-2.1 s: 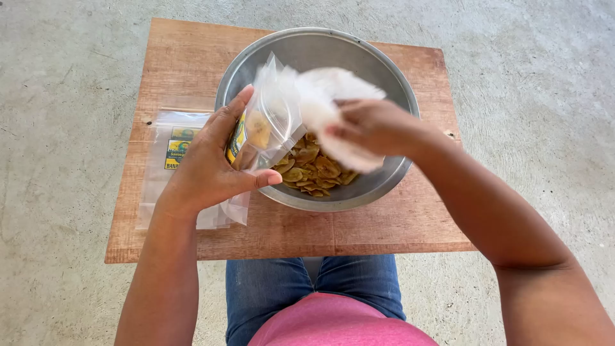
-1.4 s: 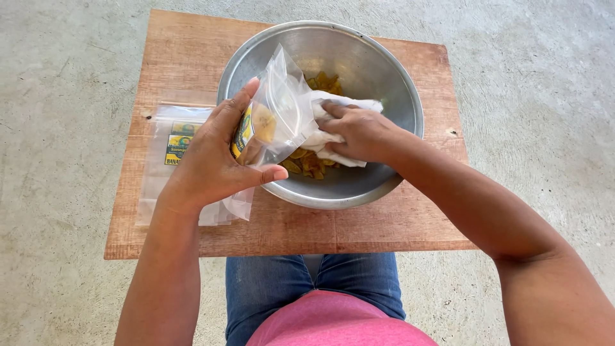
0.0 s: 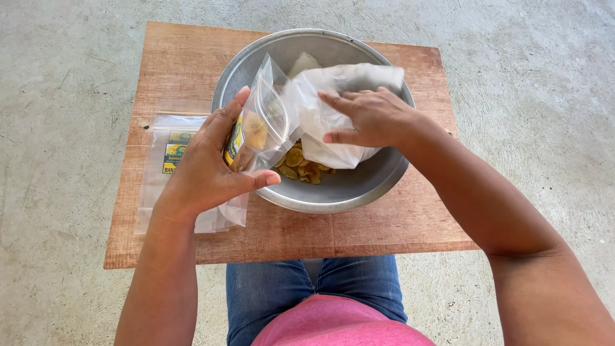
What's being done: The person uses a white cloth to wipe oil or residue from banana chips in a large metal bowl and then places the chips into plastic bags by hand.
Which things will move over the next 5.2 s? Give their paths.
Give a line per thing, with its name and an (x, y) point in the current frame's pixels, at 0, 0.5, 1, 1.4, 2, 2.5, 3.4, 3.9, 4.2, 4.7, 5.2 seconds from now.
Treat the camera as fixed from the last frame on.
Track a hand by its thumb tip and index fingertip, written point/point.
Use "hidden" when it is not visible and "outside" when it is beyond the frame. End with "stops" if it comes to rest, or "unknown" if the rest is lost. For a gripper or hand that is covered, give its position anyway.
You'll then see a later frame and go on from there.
clear zip bag with banana chips: (258, 130) (257, 128) (260, 128) (261, 128) (262, 130) (263, 130) (260, 129) (257, 125) (259, 123) (270, 131) (276, 131)
white paper towel: (334, 108) (316, 114) (334, 94) (325, 87) (332, 71) (340, 105) (340, 68) (354, 81) (355, 82) (356, 91) (356, 91)
left hand: (280, 187)/(243, 89) (280, 185)/(244, 88) (282, 184)/(246, 88) (282, 185)/(246, 88) (284, 186)/(246, 88) (283, 184)/(247, 88) (281, 184)/(243, 86) (279, 184)/(239, 84) (279, 183)/(241, 83) (281, 182)/(252, 85) (284, 181)/(257, 85)
right hand: (324, 142)/(322, 93) (333, 155)/(318, 128) (327, 116)/(334, 97) (329, 112)/(339, 100) (343, 79)/(344, 89) (324, 141)/(322, 113) (345, 92)/(344, 72) (346, 115)/(343, 83) (344, 128)/(339, 87) (337, 165)/(353, 149) (353, 134)/(357, 137)

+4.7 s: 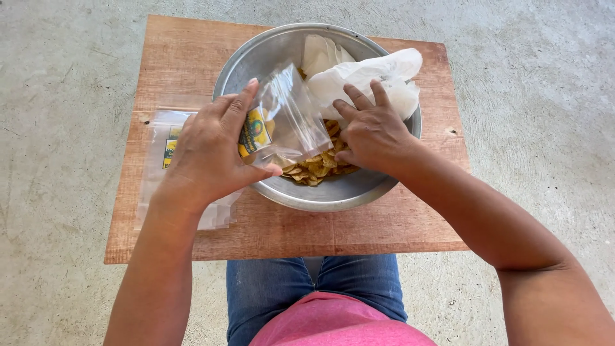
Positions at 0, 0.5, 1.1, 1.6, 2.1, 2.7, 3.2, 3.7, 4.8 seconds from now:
clear zip bag with banana chips: (269, 127) (275, 126) (283, 123) (281, 112) (238, 98) (169, 111) (173, 103) (242, 97) (238, 122)
white paper towel: (359, 81) (359, 81) (359, 81) (359, 81) (359, 81) (359, 81) (359, 81) (359, 81) (302, 103)
long yellow banana chip: hidden (343, 132) (327, 103) (301, 112) hidden hidden hidden hidden hidden
left hand: (281, 179)/(251, 80) (284, 178)/(256, 80) (292, 176)/(264, 72) (297, 169)/(257, 60) (263, 158)/(223, 51) (146, 143)/(213, 38) (190, 141)/(199, 31) (271, 167)/(213, 42) (266, 173)/(221, 80)
right hand: (338, 161)/(354, 145) (354, 130)/(359, 133) (350, 90)/(345, 95) (322, 100)/(310, 98) (356, 71)/(345, 56) (347, 96)/(338, 84) (331, 139)/(324, 123) (333, 140)/(330, 130) (344, 110)/(336, 106)

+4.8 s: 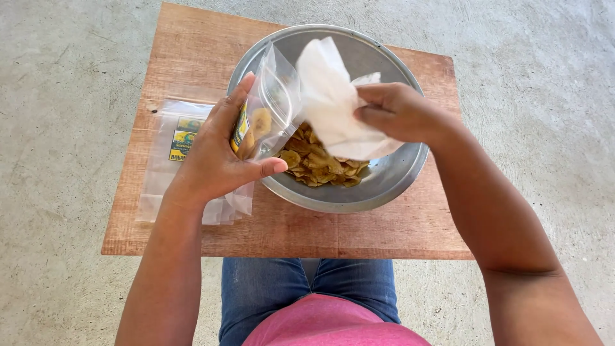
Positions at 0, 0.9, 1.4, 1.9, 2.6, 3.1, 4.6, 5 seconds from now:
white paper towel: (338, 104) (332, 115) (350, 97) (359, 83) (332, 126) (349, 114) (324, 126) (337, 113)
right hand: (360, 115)/(351, 110) (334, 129)/(332, 124) (350, 106)/(363, 101) (359, 85)/(369, 87) (342, 139)/(336, 133) (343, 125)/(373, 123) (326, 163)/(309, 128) (343, 122)/(360, 120)

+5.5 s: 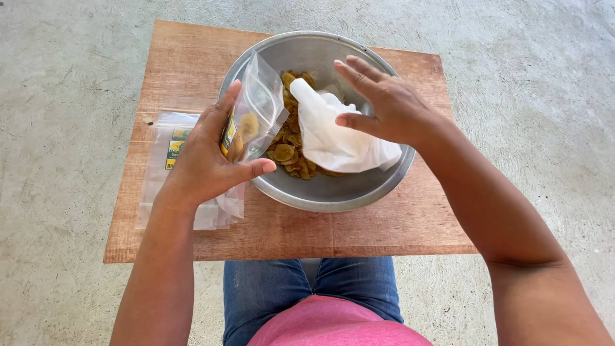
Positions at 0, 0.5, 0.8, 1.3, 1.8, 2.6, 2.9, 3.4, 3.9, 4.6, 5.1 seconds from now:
white paper towel: (338, 133) (334, 120) (330, 108) (353, 71) (334, 99) (327, 117) (326, 117) (342, 93) (309, 115) (301, 95) (342, 91)
right hand: (337, 126)/(335, 68) (341, 189)/(325, 125) (346, 153)/(324, 108) (389, 70)/(383, 29) (353, 102)/(350, 97) (323, 177)/(292, 115) (315, 181)/(297, 136) (354, 95)/(355, 100) (315, 172)/(280, 130) (322, 117)/(311, 109) (346, 129)/(317, 103)

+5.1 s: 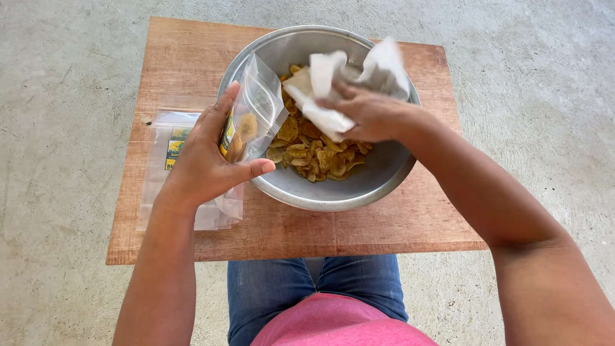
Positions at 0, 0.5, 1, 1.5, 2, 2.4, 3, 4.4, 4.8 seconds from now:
white paper towel: (342, 88) (330, 104) (347, 77) (383, 20) (335, 98) (338, 99) (326, 73) (346, 88) (353, 86)
right hand: (347, 127)/(316, 101) (343, 146)/(309, 132) (395, 54)/(378, 12) (434, 1)/outside (342, 173)/(307, 147) (321, 157)/(307, 128) (316, 82)/(309, 69) (356, 145)/(326, 107) (360, 136)/(349, 120)

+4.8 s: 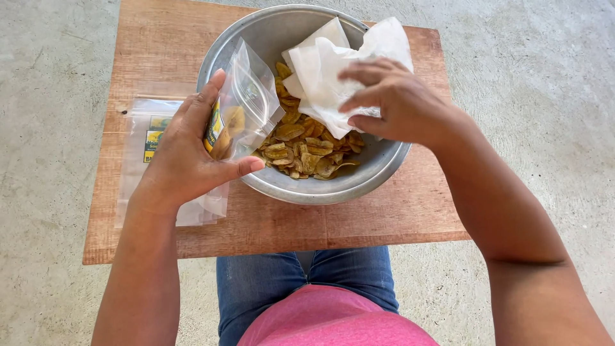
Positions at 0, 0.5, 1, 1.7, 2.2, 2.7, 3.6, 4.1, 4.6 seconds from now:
white paper towel: (344, 75) (350, 75) (350, 75) (350, 75) (347, 76) (316, 101) (325, 96) (327, 69) (325, 94)
long yellow banana chip: hidden hidden (358, 142) (314, 133) (314, 133) hidden hidden hidden hidden
right hand: (351, 128)/(340, 111) (351, 160)/(357, 160) (368, 132)/(365, 130) (321, 143)/(324, 134) (361, 97)/(357, 83) (327, 146)/(308, 120) (330, 126)/(318, 116) (342, 89)/(337, 72) (329, 116)/(327, 116)

